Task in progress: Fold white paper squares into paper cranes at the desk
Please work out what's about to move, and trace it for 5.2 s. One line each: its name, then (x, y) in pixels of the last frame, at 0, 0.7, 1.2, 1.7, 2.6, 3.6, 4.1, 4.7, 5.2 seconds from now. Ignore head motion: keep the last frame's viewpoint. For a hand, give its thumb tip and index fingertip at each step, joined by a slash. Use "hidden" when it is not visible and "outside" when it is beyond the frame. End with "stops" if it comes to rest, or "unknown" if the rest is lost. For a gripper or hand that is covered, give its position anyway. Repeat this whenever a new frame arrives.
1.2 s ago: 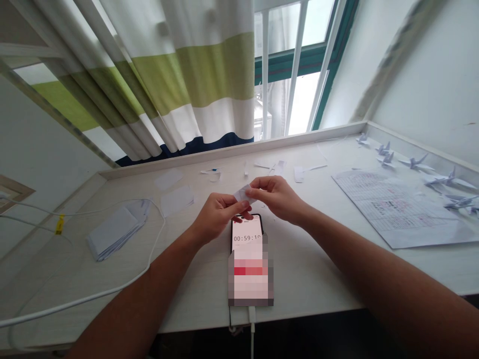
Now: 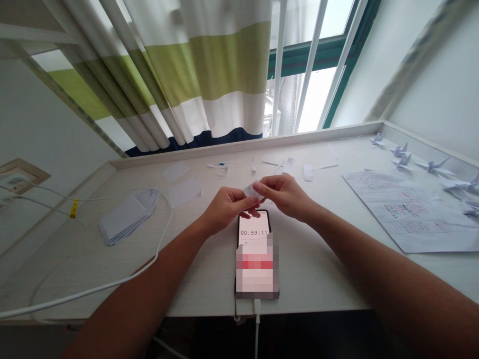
small folded white paper: (253, 191) (251, 181) (248, 183) (242, 174) (250, 181) stops
left hand: (264, 197)/(259, 207) (255, 184)/(254, 183) (243, 176)/(244, 173) (245, 178)/(238, 169) (257, 187)/(249, 180) (261, 190)/(258, 187) (260, 188)/(257, 190) (261, 192)/(256, 191) (261, 192)/(256, 193)
right hand: (251, 186)/(254, 197) (256, 180)/(253, 174) (254, 187)/(245, 180) (254, 187)/(242, 182) (255, 182)/(256, 183) stops

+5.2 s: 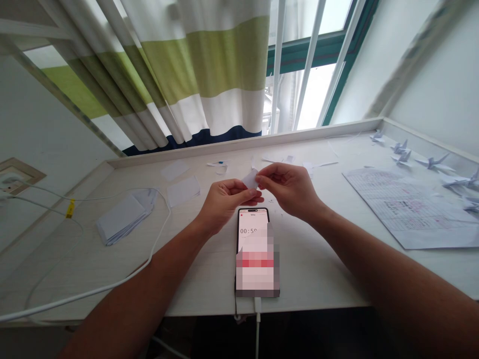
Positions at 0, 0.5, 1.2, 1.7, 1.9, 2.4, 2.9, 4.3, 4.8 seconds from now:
small folded white paper: (251, 179) (251, 180) (246, 177) (248, 179) (248, 180) (249, 183) (252, 193) (257, 189) (256, 187)
left hand: (261, 190)/(256, 191) (260, 189)/(257, 189) (257, 184)/(255, 186) (259, 185)/(257, 188) (260, 185)/(256, 190) (264, 190)/(259, 193) (264, 200)/(256, 207) (257, 191)/(259, 192) (260, 188)/(260, 189)
right hand: (254, 178)/(257, 180) (252, 179)/(264, 176) (263, 164)/(258, 167) (251, 179)/(251, 187) (250, 179)/(252, 188) (249, 184)/(257, 192) (249, 190)/(248, 188) (256, 182)/(253, 185) (252, 181)/(253, 186)

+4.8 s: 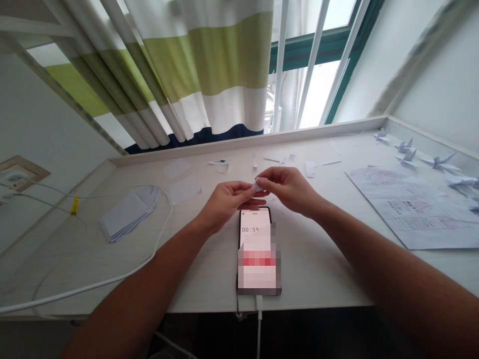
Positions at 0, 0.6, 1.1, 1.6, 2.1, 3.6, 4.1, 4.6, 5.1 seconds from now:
small folded white paper: (258, 185) (258, 180) (261, 181) (261, 185) (257, 175) (252, 179) stops
left hand: (262, 187)/(262, 188) (261, 183)/(259, 184) (263, 185)/(261, 185) (268, 190)/(266, 194) (262, 182)/(261, 189) (253, 176)/(251, 179) (257, 185)/(251, 181) (256, 185)/(254, 177) (256, 179)/(256, 174)
right hand: (254, 180)/(255, 184) (258, 180)/(254, 180) (254, 178)/(255, 182) (254, 180)/(257, 187) (253, 177)/(259, 189) (252, 179)/(257, 189) (257, 183)/(255, 188) (258, 183)/(249, 173) (259, 181)/(255, 181)

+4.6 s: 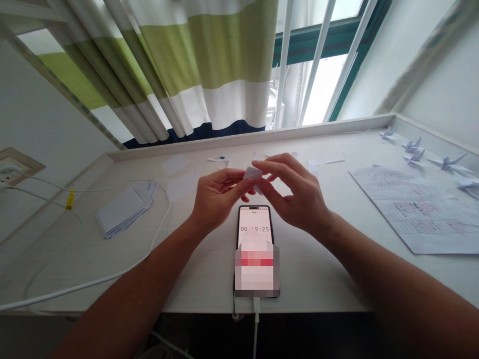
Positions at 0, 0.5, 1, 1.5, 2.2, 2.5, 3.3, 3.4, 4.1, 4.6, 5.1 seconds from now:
left hand: (256, 183)/(254, 175) (256, 177)/(256, 172) (263, 185)/(256, 179) (262, 183)/(256, 178) (260, 183)/(248, 173) (259, 182)/(247, 174) (261, 181)/(245, 172) (261, 181)/(247, 173) (266, 186)/(263, 195) (264, 183)/(260, 194) (257, 178)/(263, 193)
right hand: (259, 181)/(249, 171) (259, 179)/(255, 179) (256, 176)/(257, 180) (257, 172)/(258, 169) (254, 174)/(254, 185) (254, 174)/(254, 186) (252, 172)/(254, 185) (254, 172)/(254, 184) (259, 168)/(262, 183) (265, 162)/(260, 186) (257, 169)/(257, 188)

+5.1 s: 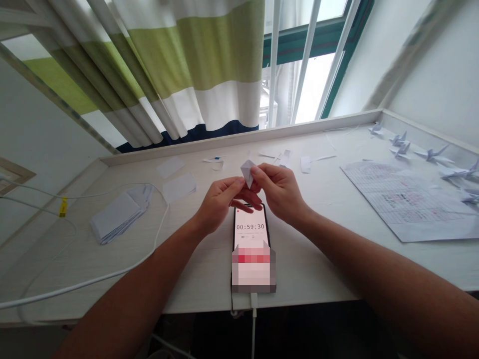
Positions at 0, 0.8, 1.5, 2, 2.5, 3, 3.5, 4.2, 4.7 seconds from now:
left hand: (249, 176)/(257, 191) (257, 182)/(255, 196) (258, 184)/(258, 192) (250, 180)/(256, 192) (256, 183)/(255, 192) (256, 179)/(251, 190) (254, 180)/(250, 189) (254, 179)/(244, 181) (245, 172)/(242, 175)
right hand: (248, 167)/(250, 186) (250, 164)/(255, 189) (241, 177)/(249, 186) (252, 163)/(251, 184) (252, 163)/(254, 184) (248, 166)/(250, 188) (246, 170)/(249, 184) stops

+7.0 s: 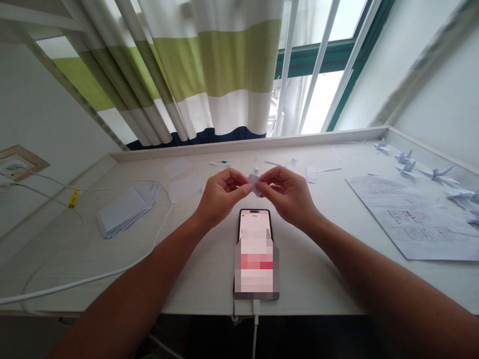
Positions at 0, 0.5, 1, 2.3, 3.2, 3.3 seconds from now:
small folded white paper: (254, 183) (253, 189) (254, 192) (257, 194) (257, 188) (257, 188)
left hand: (257, 185)/(247, 183) (256, 187)/(253, 182) (255, 184)/(253, 181) (259, 186)/(255, 186) (258, 186)/(257, 180) (259, 186)/(257, 182)

